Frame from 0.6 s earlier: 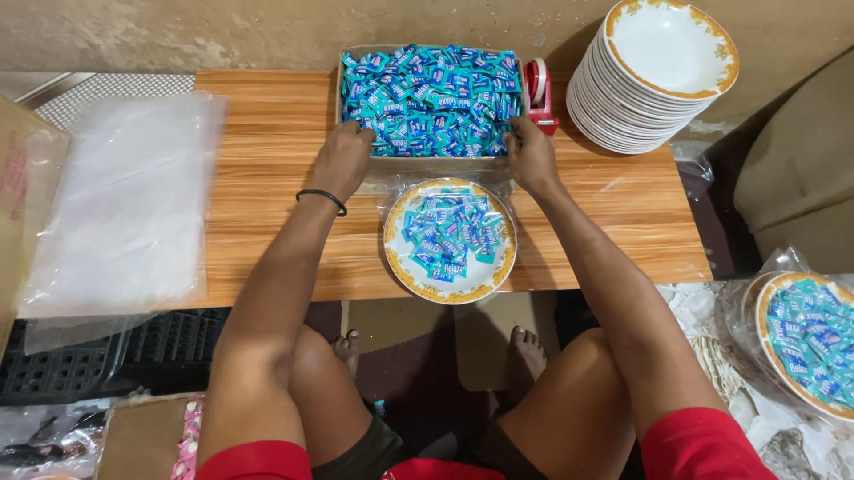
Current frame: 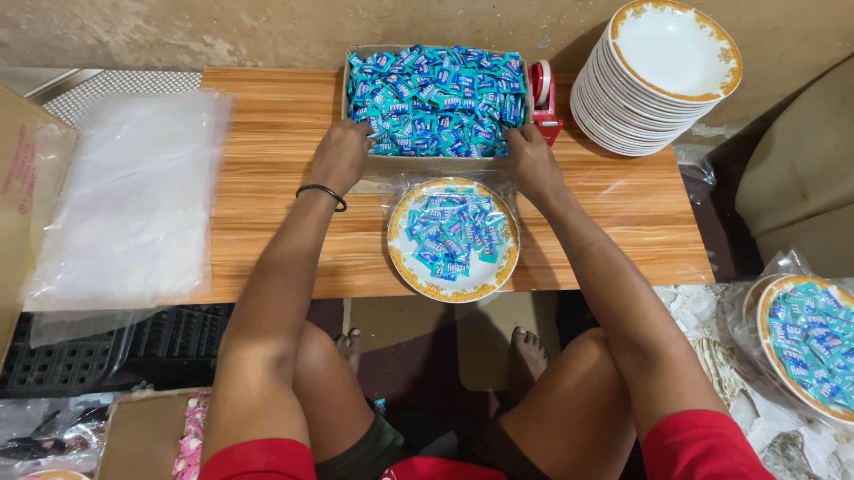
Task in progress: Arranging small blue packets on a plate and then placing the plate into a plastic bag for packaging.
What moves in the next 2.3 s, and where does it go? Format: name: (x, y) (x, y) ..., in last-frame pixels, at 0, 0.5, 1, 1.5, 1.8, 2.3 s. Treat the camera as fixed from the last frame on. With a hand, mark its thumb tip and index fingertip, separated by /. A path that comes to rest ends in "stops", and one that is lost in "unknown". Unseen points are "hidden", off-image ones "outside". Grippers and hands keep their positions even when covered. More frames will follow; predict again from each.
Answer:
small blue packets: hidden (520, 133) (494, 170) (466, 257) (477, 244) hidden
right hand: (507, 148)/(504, 134) (514, 140)/(514, 129) (502, 163)/(494, 153) (471, 263)/(466, 256) (482, 255)/(482, 250) (480, 274)/(478, 276)

